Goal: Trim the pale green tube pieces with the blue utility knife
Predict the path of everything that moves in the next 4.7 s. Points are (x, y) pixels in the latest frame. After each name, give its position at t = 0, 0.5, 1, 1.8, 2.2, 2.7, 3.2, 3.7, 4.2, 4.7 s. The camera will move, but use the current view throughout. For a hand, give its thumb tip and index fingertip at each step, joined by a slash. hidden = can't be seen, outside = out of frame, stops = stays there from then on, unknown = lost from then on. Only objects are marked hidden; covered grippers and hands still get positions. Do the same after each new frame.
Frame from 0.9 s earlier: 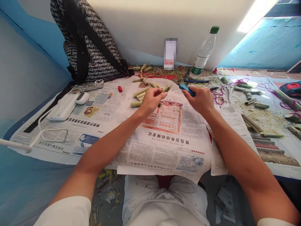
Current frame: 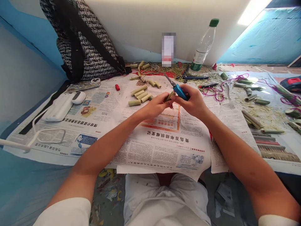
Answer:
blue utility knife: (178, 90) (182, 94) (179, 102) (176, 102) (175, 102) (183, 95) (184, 97) (179, 99) (184, 93) (184, 93)
short green bamboo tube: (169, 97) (161, 89) (165, 94) (165, 96) (163, 94) (164, 92) (165, 91) (164, 92) (152, 84) (169, 91)
left hand: (177, 101)/(171, 104) (169, 90)/(166, 91) (171, 102)/(169, 97) (175, 97)/(169, 99) (173, 95)/(166, 98) (167, 87)/(169, 96) (171, 93)/(170, 92) (171, 95)/(169, 93) (161, 83)/(159, 84) (170, 93)/(169, 90)
right hand: (170, 96)/(175, 96) (169, 97)/(175, 98) (166, 110)/(169, 105) (172, 109)/(174, 107) (170, 107)/(172, 105) (178, 98)/(180, 95) (187, 98)/(181, 92) (179, 100)/(177, 99) (185, 95)/(182, 93) (174, 88)/(174, 96)

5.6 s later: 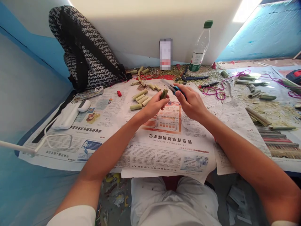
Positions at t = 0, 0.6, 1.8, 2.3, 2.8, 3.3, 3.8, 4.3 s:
blue utility knife: (176, 90) (176, 99) (180, 112) (180, 109) (177, 106) stops
short green bamboo tube: (164, 94) (162, 94) (172, 100) (171, 98) (170, 98) stops
left hand: (170, 99)/(169, 99) (173, 95)/(168, 98) (181, 110)/(174, 105) (180, 106)/(174, 104) (178, 104)/(172, 105) (177, 103)/(172, 103) (176, 103)/(169, 104) (176, 104)/(169, 104)
right hand: (175, 92)/(172, 87) (171, 101)/(170, 98) (171, 125)/(175, 121) (168, 120)/(177, 117) (166, 112)/(175, 112) (171, 109)/(176, 109) (169, 108)/(175, 109) (168, 112)/(175, 111)

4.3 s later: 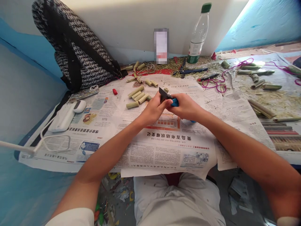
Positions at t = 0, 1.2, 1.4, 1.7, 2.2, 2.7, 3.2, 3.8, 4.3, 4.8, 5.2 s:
blue utility knife: (174, 102) (178, 108) (178, 108) (178, 107) (176, 103) (175, 103) stops
left hand: (173, 99)/(166, 100) (180, 107)/(172, 102) (180, 107)/(172, 102) (180, 106)/(172, 102) (178, 102)/(168, 103) (176, 100)/(167, 102) (176, 99)/(167, 101) (175, 99)/(169, 100) (176, 100)/(169, 100) stops
right hand: (165, 108)/(172, 107) (171, 121)/(176, 113) (171, 121)/(177, 112) (171, 120)/(177, 113) (170, 111)/(175, 110) (170, 106)/(175, 107) (172, 104)/(173, 105) (172, 104)/(173, 103) (174, 103)/(175, 99) (175, 100)/(176, 97) (171, 104)/(175, 106)

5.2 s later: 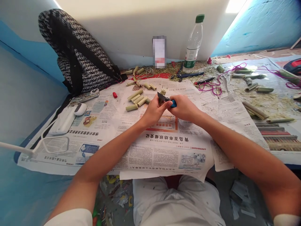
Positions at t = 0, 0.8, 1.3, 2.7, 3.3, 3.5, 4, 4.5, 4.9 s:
blue utility knife: (173, 104) (173, 102) (172, 104) (177, 98) (173, 106) stops
left hand: (173, 100)/(165, 102) (169, 98)/(162, 99) (170, 99)/(166, 97) (171, 99)/(164, 98) (174, 108)/(165, 103) (174, 109)/(165, 104) (174, 104)/(168, 104) (174, 104)/(166, 104) (174, 102)/(169, 106)
right hand: (169, 107)/(173, 108) (163, 104)/(171, 107) (165, 109)/(170, 110) (165, 101)/(170, 102) (164, 112)/(169, 113) (165, 115)/(170, 114) (165, 115)/(169, 114) (169, 107)/(170, 108) (170, 107)/(170, 106)

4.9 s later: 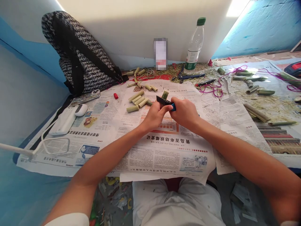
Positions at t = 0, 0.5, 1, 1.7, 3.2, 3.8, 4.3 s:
left hand: (176, 104)/(170, 108) (175, 102)/(166, 107) (174, 100)/(165, 105) (182, 113)/(171, 110) (178, 106)/(164, 110) (176, 104)/(159, 108) (179, 107)/(168, 109)
right hand: (171, 108)/(172, 107) (171, 107)/(171, 107) (169, 107)/(170, 109) (171, 121)/(175, 117) (171, 108)/(172, 108) (170, 105)/(171, 109) (171, 113)/(174, 115)

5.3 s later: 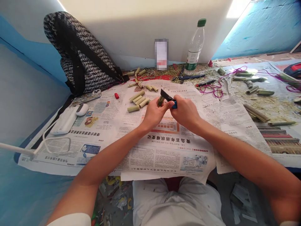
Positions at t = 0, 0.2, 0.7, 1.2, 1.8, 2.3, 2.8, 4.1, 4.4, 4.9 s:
right hand: (171, 104)/(172, 106) (170, 109)/(172, 112) (172, 108)/(172, 109) (171, 112)/(171, 114) (172, 106)/(171, 109) (173, 112)/(173, 114) (171, 107)/(171, 109) (173, 112)/(175, 114) (172, 108)/(172, 110) (173, 106)/(172, 107)

